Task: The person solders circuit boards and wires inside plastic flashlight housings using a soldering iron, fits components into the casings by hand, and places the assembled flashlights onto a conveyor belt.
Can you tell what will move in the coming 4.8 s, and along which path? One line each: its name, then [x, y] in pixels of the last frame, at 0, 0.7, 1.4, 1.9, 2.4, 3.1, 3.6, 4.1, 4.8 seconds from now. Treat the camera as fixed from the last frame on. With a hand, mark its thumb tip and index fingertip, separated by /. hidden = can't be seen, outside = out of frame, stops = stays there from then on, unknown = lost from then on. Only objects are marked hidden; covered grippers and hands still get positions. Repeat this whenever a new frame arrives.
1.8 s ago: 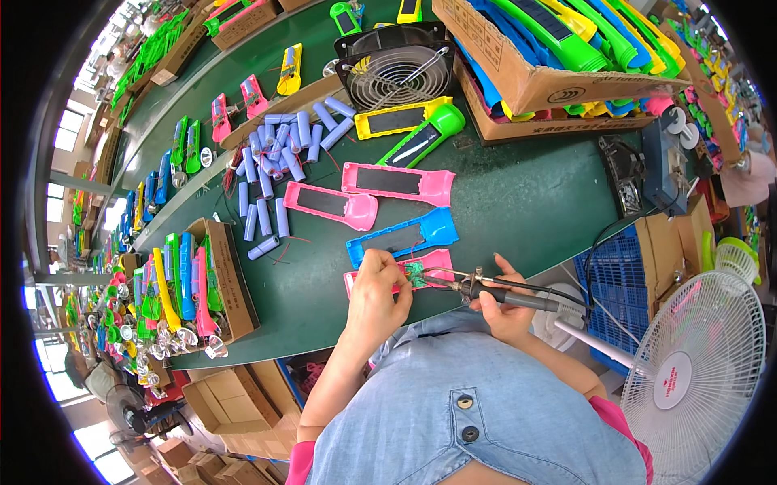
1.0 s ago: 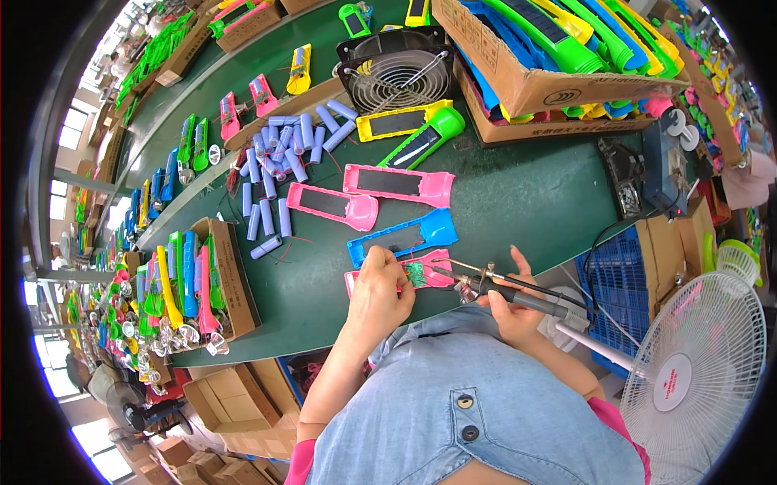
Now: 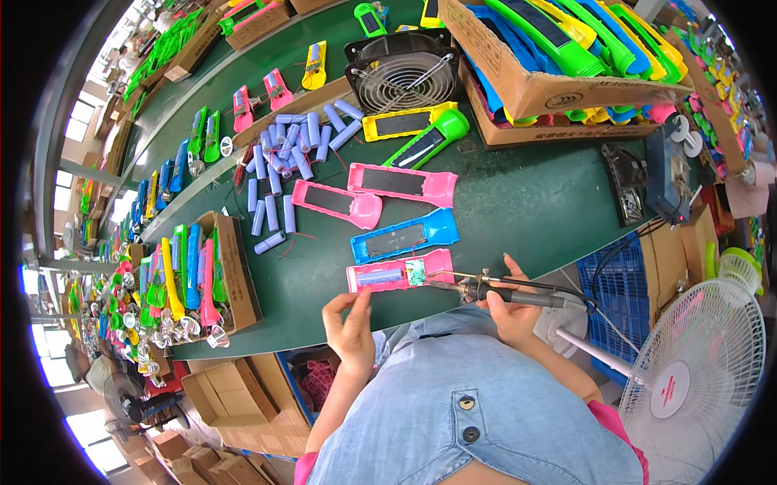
soldering iron: [498, 293] [507, 290] [502, 283] [467, 211] [454, 196] [513, 239] [512, 247] [504, 242] [484, 252]
pink flashlight housing with circuit board: [399, 273] [400, 271] [400, 271] [406, 273] [408, 278] [260, 64] [294, 53] stops
blue flashlight cover: [404, 238] [404, 238] [404, 238] [404, 238] [402, 260] [246, 62] [278, 55] stops
pink flashlight cover: [402, 183] [402, 183] [402, 183] [402, 183] [397, 193] [468, 222] [471, 229] [471, 225] [441, 233]
yellow flashlight housing with circuit board: [314, 65] [314, 65] [314, 65] [314, 65] [314, 65] [314, 65] [333, 40] [301, 99] [391, 286]
left hand: [362, 304]/[358, 288] [404, 298]/[411, 284] [404, 297]/[411, 283] [385, 269]/[380, 248] [373, 288]/[363, 276] [257, 79]/[235, 82] [351, 57]/[358, 52] [295, 146]/[304, 110] [418, 280]/[423, 274]
right hand: [487, 295]/[493, 281] [485, 290]/[491, 279] [484, 284]/[486, 273] [467, 216]/[465, 198] [451, 199]/[442, 175] [508, 252]/[508, 233] [509, 261]/[511, 244] [512, 253]/[502, 240] [481, 260]/[475, 239]

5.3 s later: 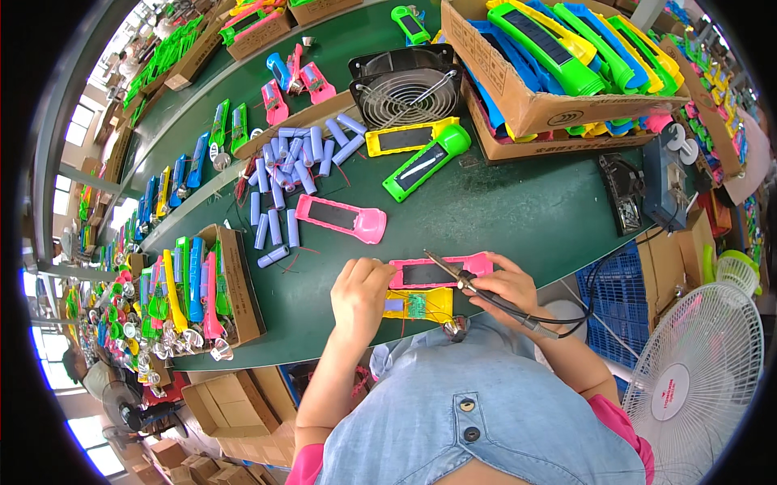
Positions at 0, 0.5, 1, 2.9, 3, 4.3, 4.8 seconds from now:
soldering iron: [480, 291] [477, 261] [475, 263] [513, 260] [511, 259] [455, 295] [466, 268]
pink flashlight cover: [437, 272] [433, 274] [431, 274] [414, 274] [414, 274] [414, 272] [419, 254]
yellow flashlight housing with circuit board: [407, 304] [407, 304] [407, 304] [407, 304] [407, 304] [407, 304] [417, 288]
left hand: [386, 275]/[389, 270] [392, 278]/[396, 277] [390, 280]/[394, 276] [421, 279]/[422, 278] [422, 278]/[422, 278] [420, 276]/[422, 270] [408, 322]/[420, 310]
right hand: [472, 298]/[473, 282] [467, 263]/[465, 257] [463, 267]/[461, 261] [494, 275]/[496, 259] [496, 271]/[496, 257] [435, 328]/[448, 278] [453, 301]/[451, 254]

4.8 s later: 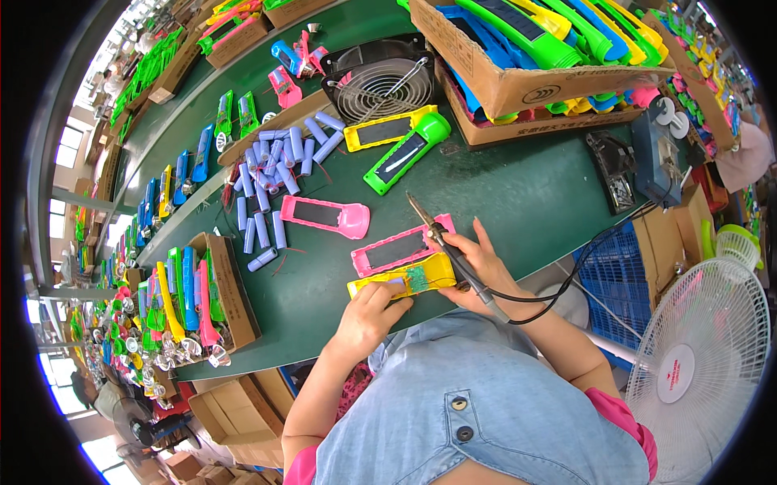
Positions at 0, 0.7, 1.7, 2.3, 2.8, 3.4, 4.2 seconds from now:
soldering iron: [454, 256] [486, 285] [488, 292] [502, 291] [501, 292] [507, 289] [499, 276]
left hand: [400, 314]/[410, 302] [414, 296]/[418, 288] [406, 293]/[403, 292] [404, 291]/[401, 288] [364, 328]/[381, 316] [401, 301]/[408, 289] [407, 294]/[411, 289]
right hand: [444, 290]/[437, 242] [468, 308]/[478, 278] [478, 296]/[483, 281] [492, 292]/[499, 279] [491, 294]/[496, 281] [491, 294]/[494, 281] [483, 281]/[484, 267]

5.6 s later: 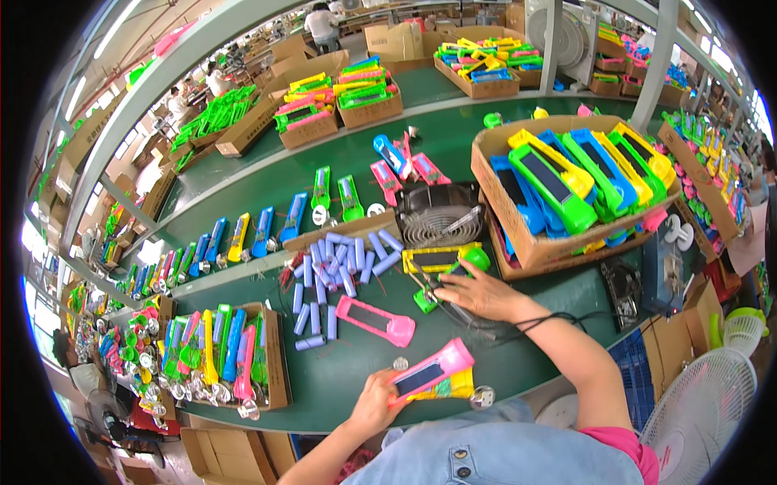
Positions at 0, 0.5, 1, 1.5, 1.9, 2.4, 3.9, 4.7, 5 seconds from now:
soldering iron: [452, 310] [438, 317] [459, 333] [483, 330] [497, 342] [548, 349] [539, 355] [499, 357] [496, 357]
pink flashlight cover: [427, 373] [316, 163] [340, 170] [340, 170] [340, 170] [340, 170] [456, 365] stops
yellow flashlight housing with circuit board: [435, 387] [333, 162] [354, 173] [354, 173] [354, 173] [354, 173] [456, 388] stops
green flashlight cover: [452, 280] [454, 296] [463, 307] [463, 313] [469, 336] [524, 328] [531, 324] stops
pink flashlight housing with circuit board: [387, 182] [387, 182] [399, 177] [404, 171] [418, 387] [350, 364] stops
left hand: [410, 403]/[395, 390] [327, 178]/[308, 175] [401, 184]/[409, 180] [389, 202]/[407, 160] [429, 405]/[441, 370] [332, 380]/[339, 341] [423, 397]/[441, 372] [427, 383]/[429, 376] [464, 380]/[458, 377]
right hand: [457, 302]/[437, 292] [453, 315]/[428, 309] [473, 336]/[451, 326] [493, 332]/[477, 319] [502, 356]/[490, 333] [547, 355]/[543, 337] [526, 365]/[539, 352] [489, 370]/[493, 346] [491, 370]/[493, 346]

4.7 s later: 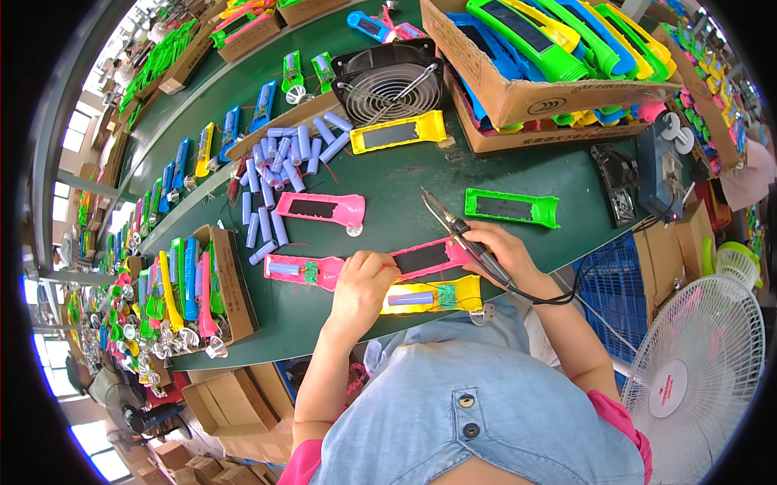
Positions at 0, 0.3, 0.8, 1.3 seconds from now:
soldering iron: [476, 249] [472, 248] [470, 247] [504, 241]
left hand: [395, 284]/[395, 276] [438, 278]/[430, 275] [399, 260]/[397, 250] [371, 281]/[376, 263]
right hand: [466, 265]/[467, 235] [467, 264]/[467, 235] [468, 264]/[464, 234] [489, 263]/[505, 236]

